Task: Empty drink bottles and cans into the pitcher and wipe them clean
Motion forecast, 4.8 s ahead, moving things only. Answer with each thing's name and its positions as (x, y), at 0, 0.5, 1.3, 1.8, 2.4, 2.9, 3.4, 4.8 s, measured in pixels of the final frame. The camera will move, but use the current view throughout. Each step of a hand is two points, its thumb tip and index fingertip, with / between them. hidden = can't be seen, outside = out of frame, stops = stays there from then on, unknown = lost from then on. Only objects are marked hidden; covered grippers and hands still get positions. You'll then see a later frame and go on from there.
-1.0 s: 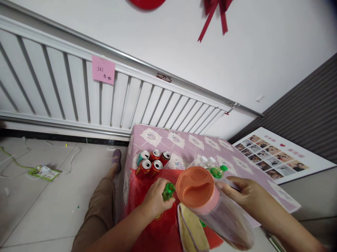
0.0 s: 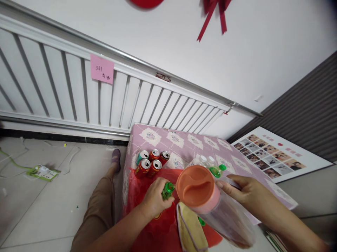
right hand: (214, 181)/(229, 194) (215, 180)/(228, 194) (215, 181)/(230, 194) (216, 181)/(230, 193) (216, 182)/(233, 193) (217, 181)/(235, 196) (218, 178)/(232, 195) (216, 181)/(229, 193)

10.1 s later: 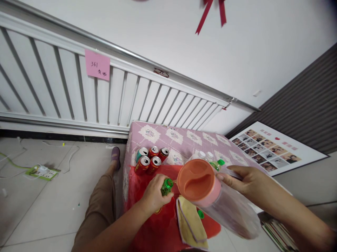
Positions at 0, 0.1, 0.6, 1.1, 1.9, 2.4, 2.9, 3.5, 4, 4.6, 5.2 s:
clear pitcher with orange lid: (217, 198) (218, 198) (217, 199) (217, 198) (217, 198) (217, 198) (217, 198) (217, 198) (212, 197) (202, 195) (191, 169)
right hand: (214, 175)/(230, 188) (214, 176)/(231, 188) (213, 175)/(230, 187) (213, 176)/(232, 187) (213, 176)/(232, 187) (212, 173)/(230, 186) (212, 174)/(226, 186) (212, 174)/(226, 185) (210, 174)/(225, 186) (218, 178)/(229, 192) (214, 171)/(210, 180)

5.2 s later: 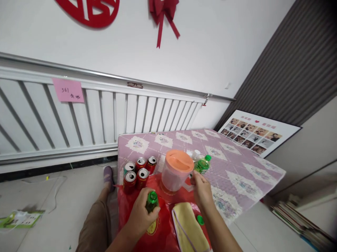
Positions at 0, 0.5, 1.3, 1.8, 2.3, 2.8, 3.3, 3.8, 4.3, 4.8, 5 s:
green bottle cap: (201, 220) (201, 220) (201, 220) (201, 220) (201, 220) (201, 220) (205, 216) (168, 194) (155, 194) stops
right hand: (194, 169)/(193, 179) (186, 175)/(183, 182) (183, 235)/(178, 232) (180, 221)/(176, 215) (194, 215)/(189, 208) (202, 223)/(198, 215) (202, 214)/(201, 209) (167, 195)/(167, 191) (153, 197)/(154, 191) (155, 199)/(149, 189) (155, 199)/(148, 196)

